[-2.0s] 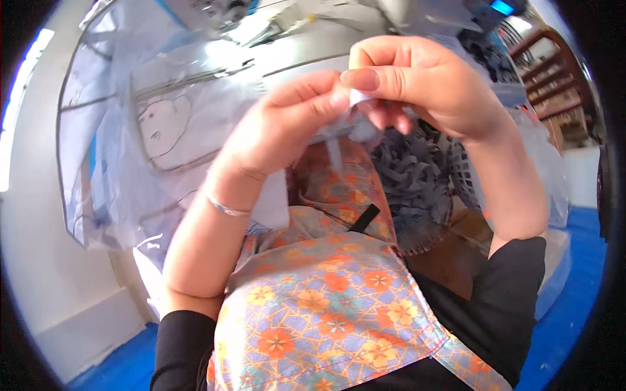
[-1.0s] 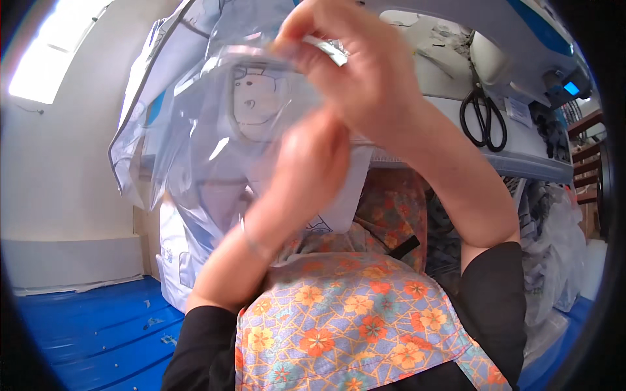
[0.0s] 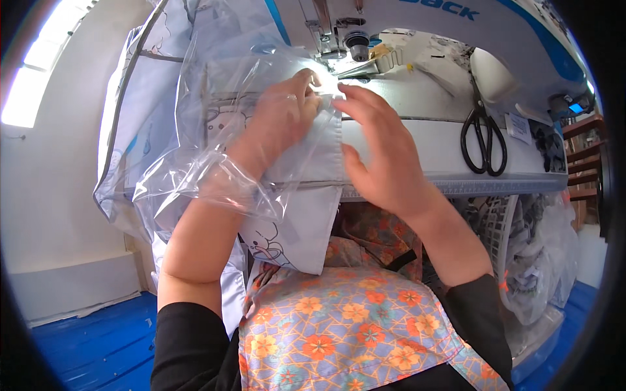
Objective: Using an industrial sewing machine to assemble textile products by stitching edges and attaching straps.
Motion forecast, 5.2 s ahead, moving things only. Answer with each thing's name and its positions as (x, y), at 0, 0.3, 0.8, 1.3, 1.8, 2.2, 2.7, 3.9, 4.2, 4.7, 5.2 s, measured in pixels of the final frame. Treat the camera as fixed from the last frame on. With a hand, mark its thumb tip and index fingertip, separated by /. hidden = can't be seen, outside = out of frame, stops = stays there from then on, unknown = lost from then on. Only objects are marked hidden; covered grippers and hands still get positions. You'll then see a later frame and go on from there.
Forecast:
pale lavender cartoon-print fabric cover with clear plastic layer: (249, 152) (249, 152) (249, 157) (223, 135) (244, 147) (246, 143) (246, 140) (243, 137) (245, 133) (245, 128) (245, 125)
grey fabric strap: hidden (280, 207) (294, 203) (308, 198) (322, 193) (347, 190) (336, 198) (335, 181) (336, 180) (354, 199) hidden
left hand: (317, 95)/(311, 94) (317, 98)/(314, 94) (313, 100)/(314, 91) (334, 230)/(348, 206) (322, 118)/(328, 100) (331, 123)/(336, 102) (318, 116)/(327, 93) (324, 111)/(326, 95) (323, 110)/(326, 95) (319, 107)/(323, 97) (324, 136)/(329, 105)
right hand: (343, 151)/(330, 132) (342, 158)/(336, 154) (335, 130)/(331, 119) (330, 138)/(325, 124) (350, 195)/(329, 167) (355, 178)/(344, 164) (353, 119)/(346, 96) (344, 95)/(341, 79) (361, 88)/(354, 78) (365, 63)/(369, 55) (367, 111)/(364, 100)

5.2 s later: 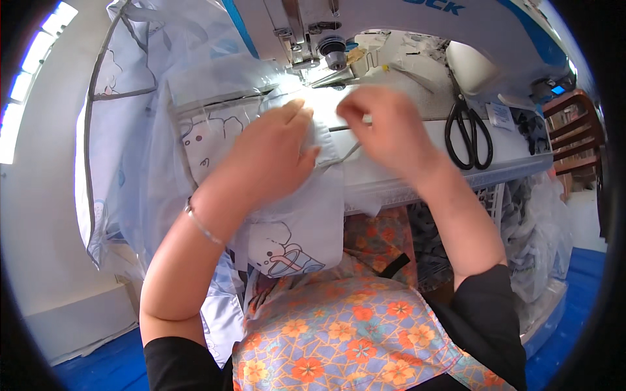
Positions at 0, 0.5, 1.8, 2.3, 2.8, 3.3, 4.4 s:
pale lavender cartoon-print fabric cover with clear plastic layer: (220, 147) (221, 156) (242, 171) (255, 161) (202, 150) (198, 145) (194, 168)
left hand: (304, 150)/(306, 116) (299, 159)/(306, 149) (281, 40)/(289, 25) (275, 48)/(287, 36) (251, 117)/(254, 99) (252, 109)/(250, 88) (209, 174)/(209, 166)
right hand: (347, 119)/(342, 108) (350, 199)/(334, 171) (346, 148)/(314, 138) (353, 146)/(325, 134) (352, 153)/(324, 143) (355, 161)/(313, 148) (300, 161)/(300, 138)

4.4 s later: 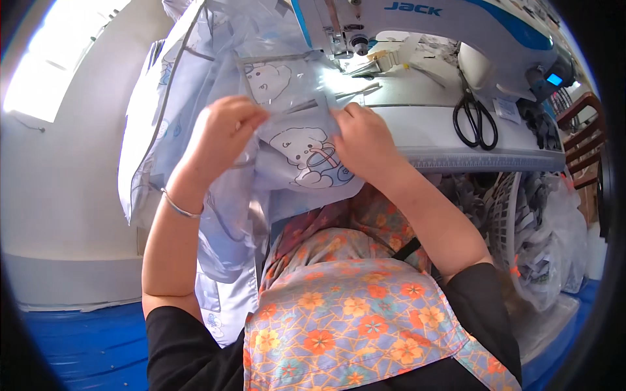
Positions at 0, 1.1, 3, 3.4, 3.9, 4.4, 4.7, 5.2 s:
pale lavender cartoon-print fabric cover with clear plastic layer: (249, 122) (248, 117) (256, 120) (249, 137) (238, 162) (243, 159) (256, 152) (263, 144)
left hand: (263, 122)/(263, 118) (343, 125)/(340, 120) (346, 119)/(348, 116) (228, 170)/(201, 150) (181, 130)/(182, 128) (201, 138)/(199, 140) (198, 143)/(193, 131) (321, 173)/(327, 158)
right hand: (334, 134)/(336, 116) (334, 198)/(314, 181) (364, 101)/(350, 90) (351, 162)/(324, 147) (284, 218)/(280, 216) (293, 209)/(284, 199) (355, 212)/(356, 207) (323, 237)/(313, 216)

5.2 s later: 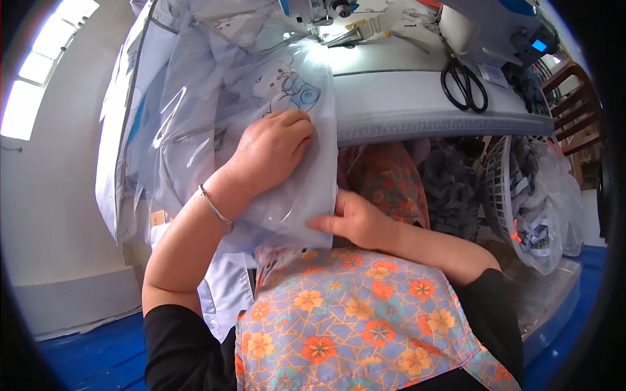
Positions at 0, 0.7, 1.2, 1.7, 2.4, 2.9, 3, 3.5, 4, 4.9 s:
pale lavender cartoon-print fabric cover with clear plastic layer: (240, 122) (231, 113) (235, 102) (244, 125) (239, 139) (244, 139) (244, 142) (254, 134) (232, 124) (225, 141)
left hand: (306, 148)/(311, 131) (325, 116)/(327, 108) (318, 76)/(323, 69) (195, 147)/(175, 129) (205, 84)/(204, 77) (325, 109)/(322, 81) (329, 109)/(325, 81) (236, 127)/(221, 97) (225, 111)/(225, 75) (306, 126)/(304, 120)
right hand: (315, 218)/(301, 196) (343, 162)/(325, 149) (345, 107)/(324, 96) (327, 151)/(309, 130) (338, 211)/(336, 204) (322, 225)/(315, 221) (333, 227)/(319, 223) (340, 178)/(325, 173) (275, 154)/(257, 149) (309, 203)/(296, 196)

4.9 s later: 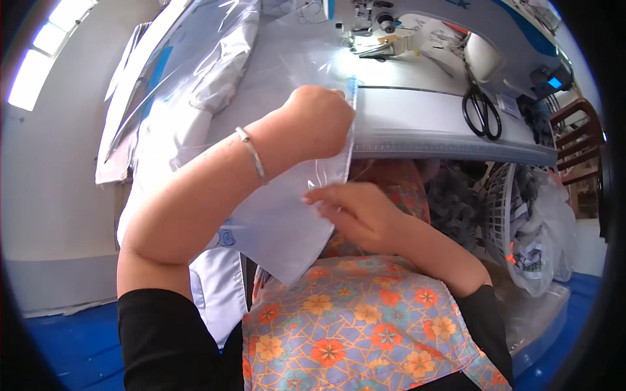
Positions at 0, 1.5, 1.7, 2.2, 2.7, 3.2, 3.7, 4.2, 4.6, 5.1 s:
pale lavender cartoon-print fabric cover with clear plastic layer: (249, 137) (301, 100) (301, 107) (295, 107) (303, 116) (266, 109) (260, 117) (264, 120) (266, 117) (263, 96)
grey fabric strap: hidden hidden hidden (535, 214) (511, 156) (362, 64) (351, 67) (268, 90) (271, 87) (272, 57)
left hand: (333, 133)/(329, 126) (338, 114)/(341, 98) (333, 104)/(332, 104) (328, 88)/(325, 95) (330, 66)/(332, 70) (345, 75)/(343, 85) (349, 73)/(351, 63) (359, 82)/(353, 77) (360, 85)/(354, 74) (356, 96)/(356, 79)
right hand: (330, 209)/(317, 202) (531, 187)/(532, 186) (527, 194)/(528, 204) (535, 201)/(538, 207) (520, 159)/(515, 148) (320, 136)/(308, 128) (314, 120)/(315, 94) (350, 142)/(336, 125) (380, 161)/(363, 144) (379, 161)/(361, 143)

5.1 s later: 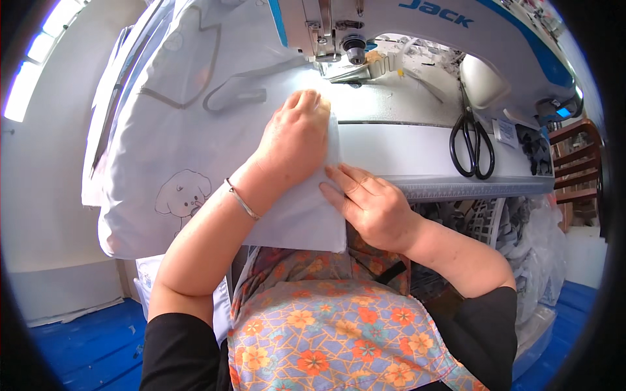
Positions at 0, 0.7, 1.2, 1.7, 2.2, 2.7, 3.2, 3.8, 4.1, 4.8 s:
pale lavender cartoon-print fabric cover with clear plastic layer: (220, 137) (221, 103) (222, 99) (214, 79) (214, 61) (211, 159) (222, 158) (223, 143) (223, 140) (165, 202)
grey fabric strap: (230, 88) (233, 44) (230, 41) (231, 27) hidden hidden hidden hidden hidden hidden
left hand: (325, 129)/(326, 108) (324, 131)/(330, 112) (310, 166)/(327, 145) (290, 127)/(309, 106) (136, 135)/(144, 125) (240, 317)/(250, 311) (300, 113)/(307, 86) (292, 81)/(299, 62) (159, 133)/(154, 130) (122, 207)/(132, 200)
right hand: (347, 205)/(327, 187) (340, 183)/(330, 161) (364, 161)/(348, 148) (341, 139)/(328, 114) (340, 128)/(332, 103) (300, 213)/(283, 199) (328, 230)/(317, 224) (338, 169)/(322, 159) (337, 136)/(319, 125) (277, 275)/(262, 261)

